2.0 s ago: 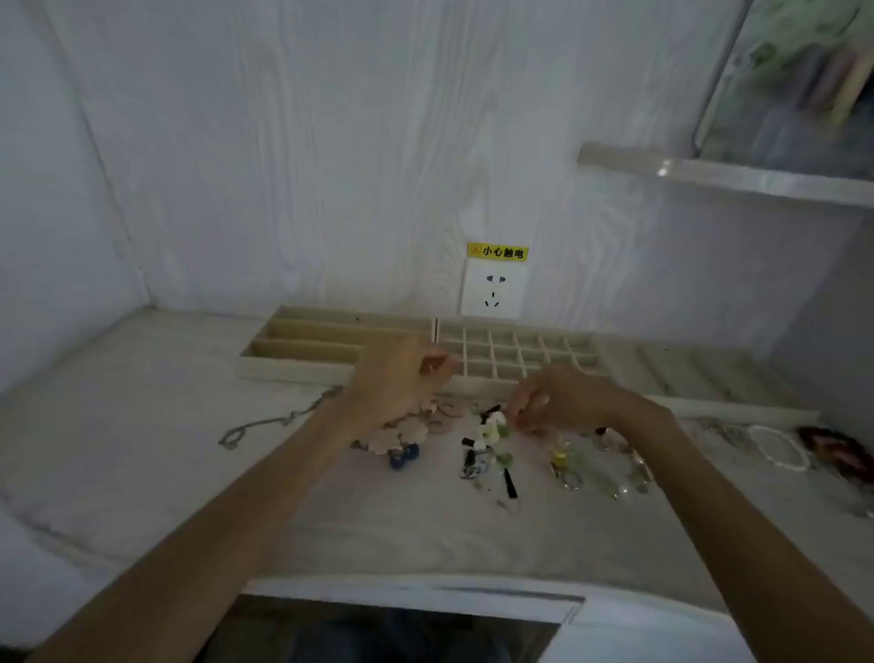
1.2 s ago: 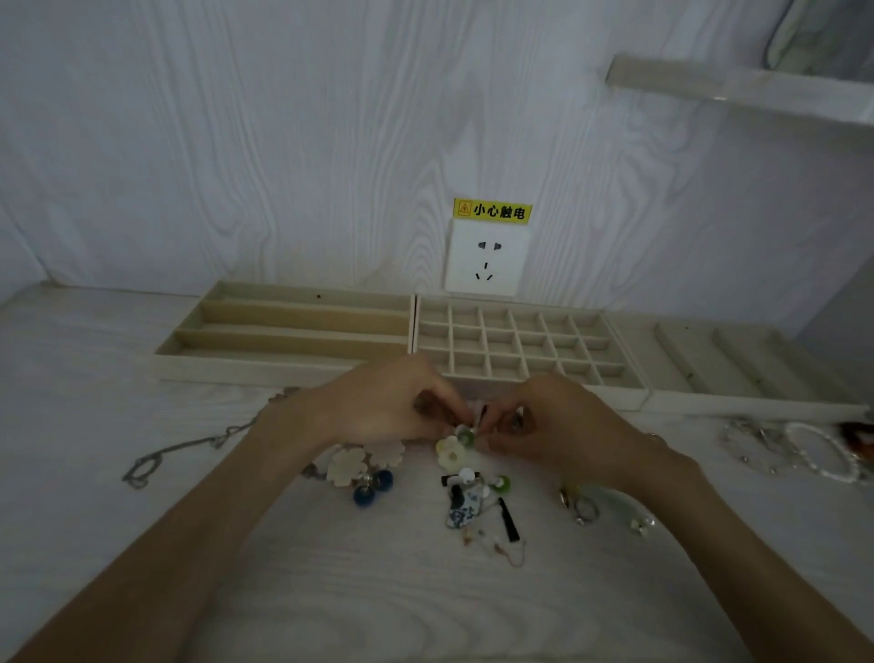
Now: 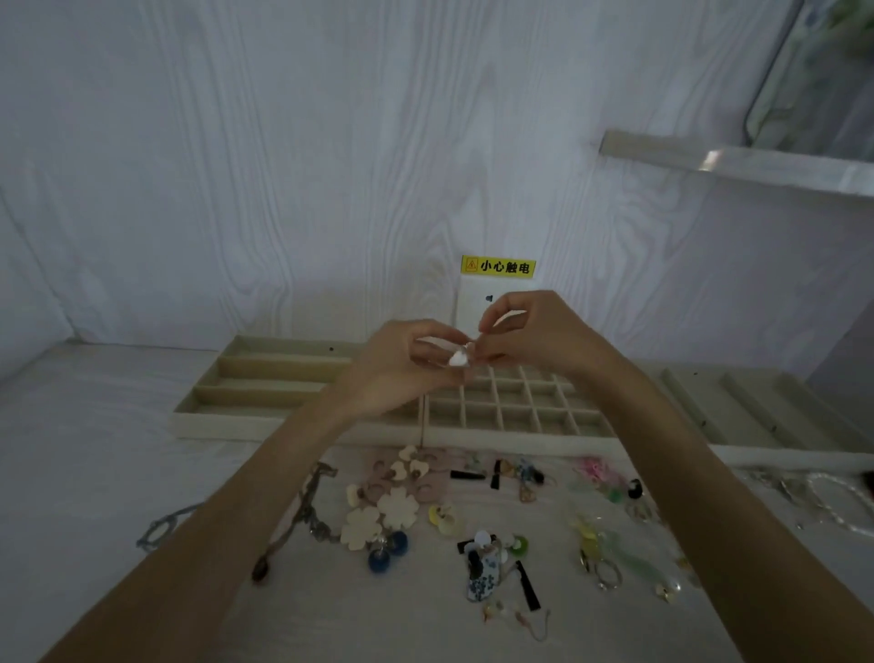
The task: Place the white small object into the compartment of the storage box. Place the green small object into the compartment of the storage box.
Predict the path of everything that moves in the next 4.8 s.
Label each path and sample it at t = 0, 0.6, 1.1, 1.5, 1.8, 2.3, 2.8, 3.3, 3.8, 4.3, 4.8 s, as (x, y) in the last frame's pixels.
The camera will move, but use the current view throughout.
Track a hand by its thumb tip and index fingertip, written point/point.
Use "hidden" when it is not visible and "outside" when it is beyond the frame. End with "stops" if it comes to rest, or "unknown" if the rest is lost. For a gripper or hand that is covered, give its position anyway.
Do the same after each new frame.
white flower earring with green bead: (460, 355) (449, 335) (443, 349) (437, 363) (442, 363) (451, 363) (447, 363) (452, 370) (458, 378) stops
white flower earring with green bead: (515, 545) (515, 545) (515, 545) (515, 545) (515, 545) (515, 545) (515, 545) (515, 545) (499, 515) (484, 488) (464, 473)
blue-and-white earrings with black tassels: (486, 574) (486, 574) (486, 574) (486, 574) (486, 574) (486, 574) (486, 574) (486, 574) (492, 536) (466, 497) (463, 489)
left hand: (475, 379)/(474, 345) (449, 323)/(454, 326) (428, 346)/(436, 337) (426, 350)/(448, 354) (415, 361)/(455, 367) (415, 361)/(450, 364) (425, 358)/(461, 347) (459, 406)/(487, 401) (523, 554)/(536, 532) (466, 486)/(491, 465) (464, 488)/(474, 443)
right hand: (467, 351)/(478, 338) (453, 323)/(453, 314) (443, 331)/(447, 326) (440, 357)/(442, 350) (444, 353)/(448, 346) (454, 350)/(449, 346) (477, 350)/(455, 353) (519, 371)/(500, 377) (562, 598)/(531, 492) (515, 485)/(507, 449) (479, 462)/(468, 458)

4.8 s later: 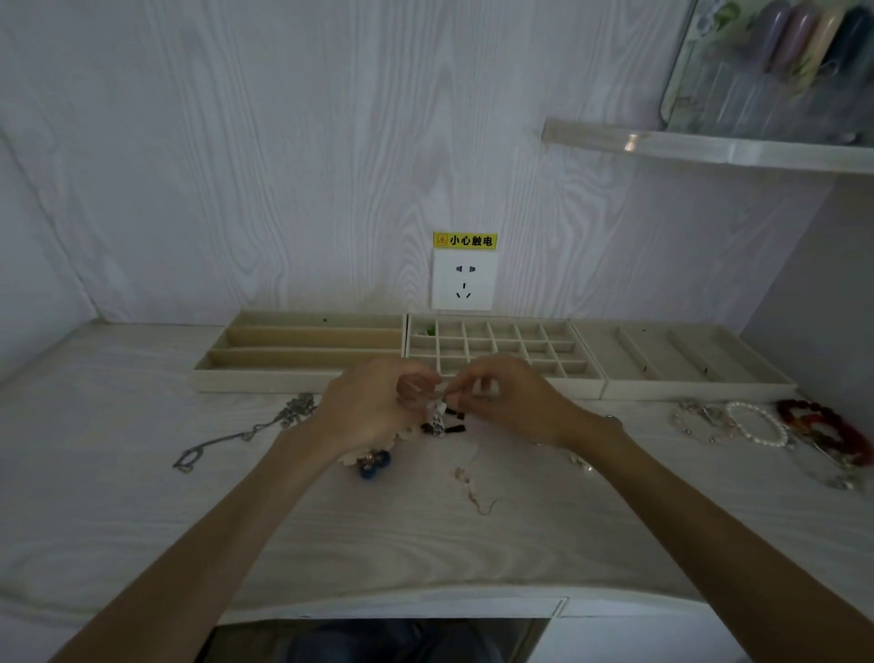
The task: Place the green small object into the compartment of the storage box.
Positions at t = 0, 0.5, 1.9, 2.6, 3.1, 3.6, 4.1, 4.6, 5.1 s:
white flower earring with green bead: (437, 407) (425, 305) (426, 328) stops
left hand: (436, 417)/(445, 383) (435, 319)/(426, 314) (427, 321)/(430, 309) (425, 329)/(423, 317) (418, 323)/(420, 320) (417, 321)/(416, 328) (405, 295)/(412, 296) (396, 386)/(406, 376) (384, 419)/(407, 402)
right hand: (448, 397)/(439, 395) (423, 288)/(424, 298) (454, 316)/(422, 311) (446, 318)/(418, 313) (454, 324)/(415, 316) (445, 322)/(420, 330) (451, 294)/(433, 291) (454, 379)/(448, 355) (400, 409)/(397, 406)

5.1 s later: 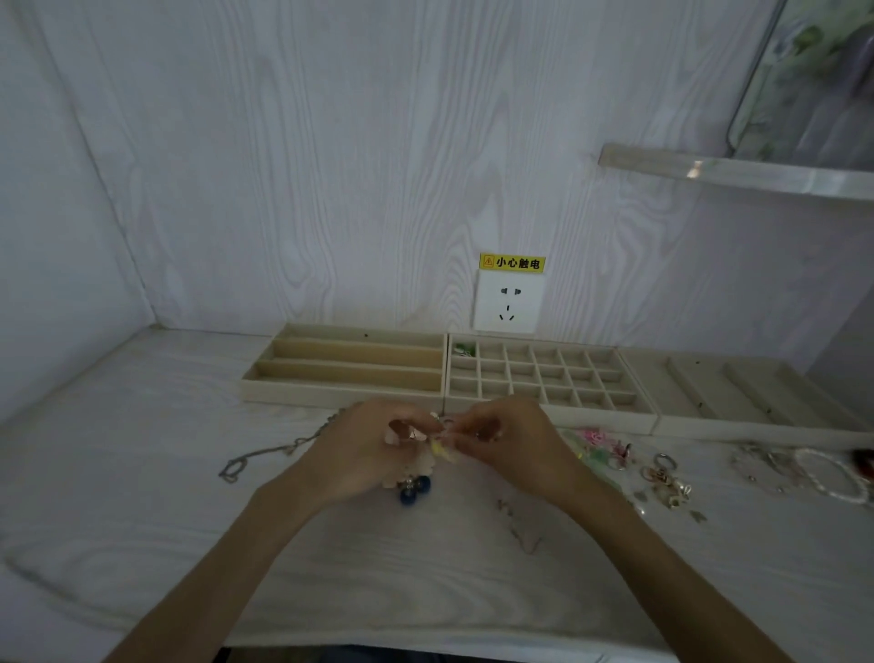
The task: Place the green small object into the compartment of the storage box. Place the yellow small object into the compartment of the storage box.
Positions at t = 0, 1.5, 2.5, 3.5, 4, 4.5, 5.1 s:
flower earring with yellow bead: (440, 446) (463, 365) stops
flower earring with yellow bead: (574, 456) (574, 456) (574, 456) (557, 440) (495, 367) (480, 362) (461, 364)
pale green tassel earring: hidden (589, 464) hidden hidden (500, 393) (495, 399) (508, 464)
left hand: (426, 443)/(450, 428) (449, 361)/(454, 350) (426, 358)/(450, 350) (555, 442)/(571, 439) (493, 369)/(495, 362) (475, 364)/(484, 359) (460, 371)/(465, 357)
right hand: (443, 434)/(439, 431) (456, 360)/(465, 358) (462, 355)/(466, 347) (559, 444)/(569, 440) (517, 341)/(506, 356) (490, 382)/(481, 354) (493, 416)/(484, 411)

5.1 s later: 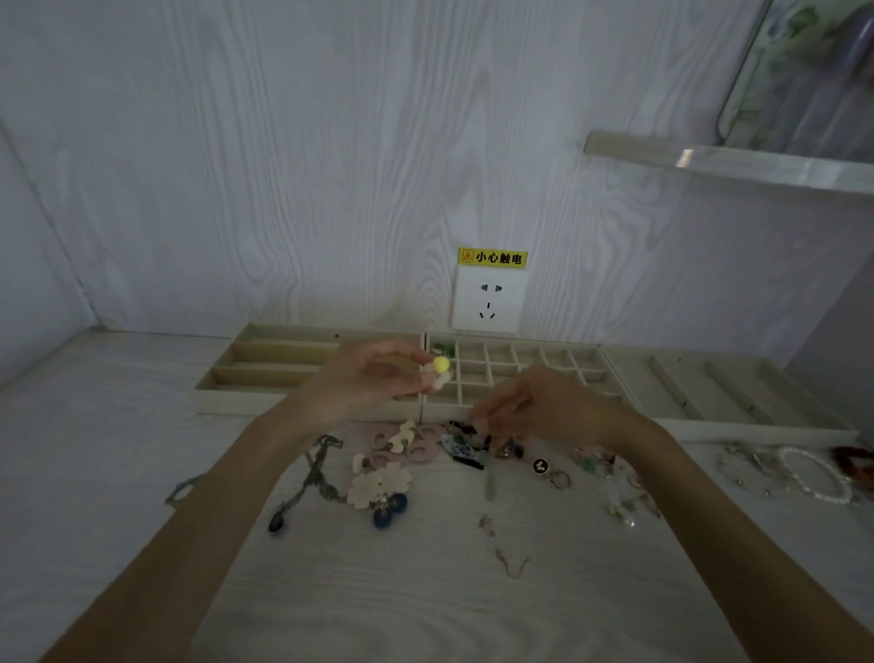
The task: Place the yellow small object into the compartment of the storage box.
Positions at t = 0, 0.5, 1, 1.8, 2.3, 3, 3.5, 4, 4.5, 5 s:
flower earring with yellow bead: (438, 369) (445, 340) (437, 367) (440, 367) (443, 362) stops
left hand: (438, 378)/(443, 361) (420, 344)/(421, 321) (397, 355)/(425, 338) (398, 358)/(423, 337) (395, 355)/(423, 343) (424, 356)/(446, 357) (419, 349)/(443, 351) (431, 341)/(441, 343) (425, 349)/(430, 353) (417, 355)/(444, 353)
right hand: (474, 424)/(464, 419) (439, 341)/(442, 328) (429, 366)/(437, 358) (436, 355)/(442, 361) (457, 339)/(451, 345) (474, 357)/(437, 354) (462, 357)/(438, 363) (467, 351)/(448, 358) (469, 355)/(448, 356) (429, 365)/(427, 355)

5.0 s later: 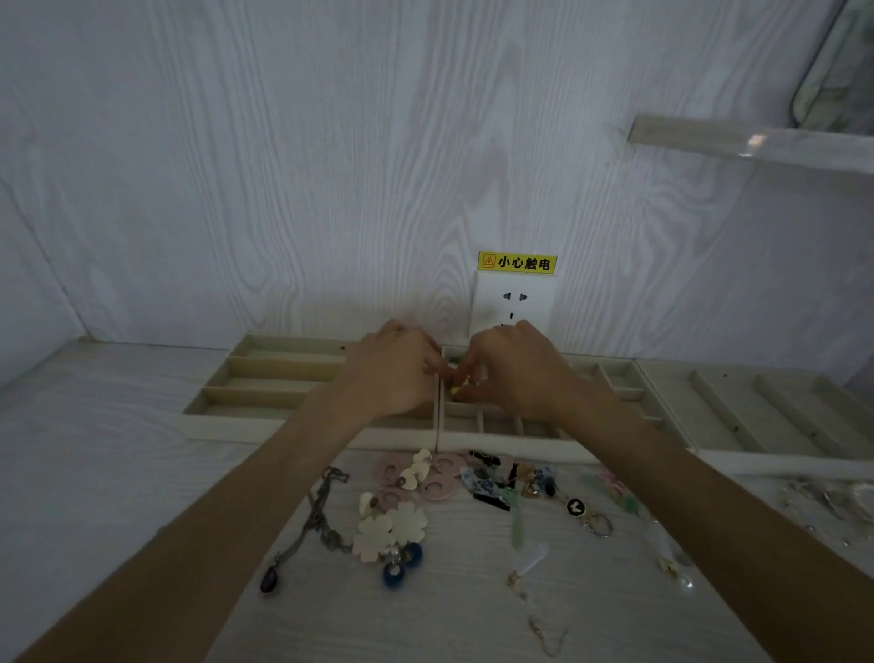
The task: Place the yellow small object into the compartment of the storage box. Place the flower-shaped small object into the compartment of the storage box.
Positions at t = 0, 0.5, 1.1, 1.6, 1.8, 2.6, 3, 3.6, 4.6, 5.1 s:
cream flower earring with red and blue beads: (376, 545) (376, 545) (376, 545) (376, 545) (376, 545) (376, 545) (376, 545) (376, 545) (436, 448) (462, 384)
left hand: (432, 374)/(462, 371) (416, 359)/(444, 360) (438, 367)/(464, 374) (440, 365)/(449, 368) (445, 368)/(453, 376) (432, 364)/(460, 371) (429, 346)/(455, 355) (390, 466)/(421, 446) (441, 431)/(443, 435) (459, 367)/(467, 368)
right hand: (446, 385)/(444, 373) (453, 359)/(451, 348) (470, 378)/(450, 370) (489, 368)/(454, 377) (489, 367)/(443, 377) (487, 358)/(458, 367) (500, 332)/(472, 337) (550, 490)/(528, 465) (416, 548)/(438, 380) (491, 384)/(479, 358)

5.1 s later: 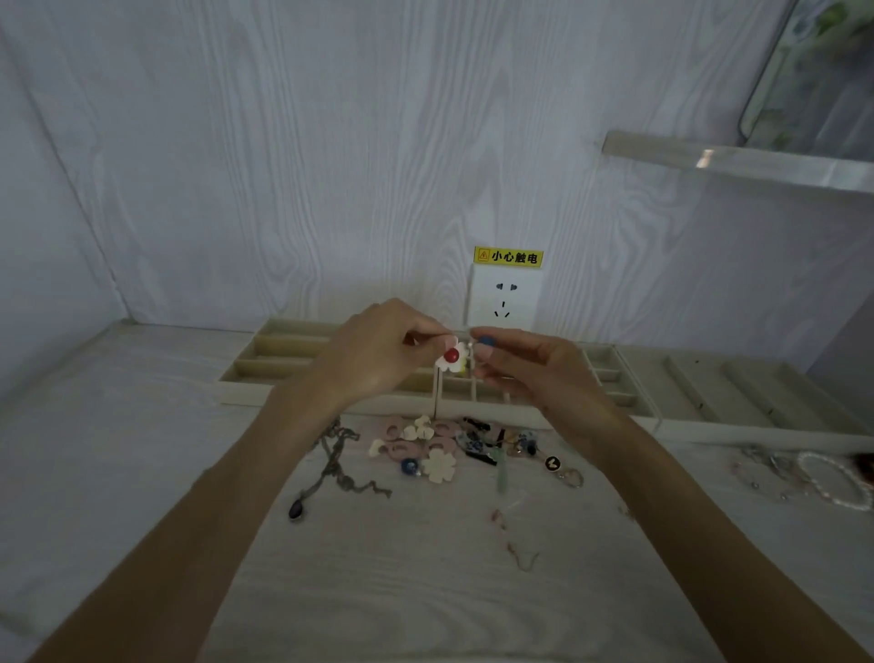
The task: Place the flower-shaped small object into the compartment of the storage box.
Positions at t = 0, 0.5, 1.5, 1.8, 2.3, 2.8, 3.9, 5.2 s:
cream flower earring with red and blue beads: (456, 354) (459, 383) (454, 376) (459, 387) (460, 387) (461, 392) (459, 396) hidden
cream flower earring with red and blue beads: (434, 466) (434, 466) (434, 466) (434, 466) (434, 466) (434, 466) (423, 474) (460, 389)
left hand: (454, 339)/(462, 342) (460, 365)/(467, 359) (455, 362)/(455, 359) (460, 374)/(461, 363) (450, 375)/(455, 368) (452, 361)/(451, 369) (401, 474)/(424, 454) (453, 364)/(445, 358)
right hand: (480, 354)/(471, 333) (467, 378)/(470, 366) (473, 367)/(471, 347) (468, 380)/(462, 360) (469, 371)/(461, 366) (463, 380)/(464, 376) (420, 481)/(419, 449) (461, 384)/(463, 368)

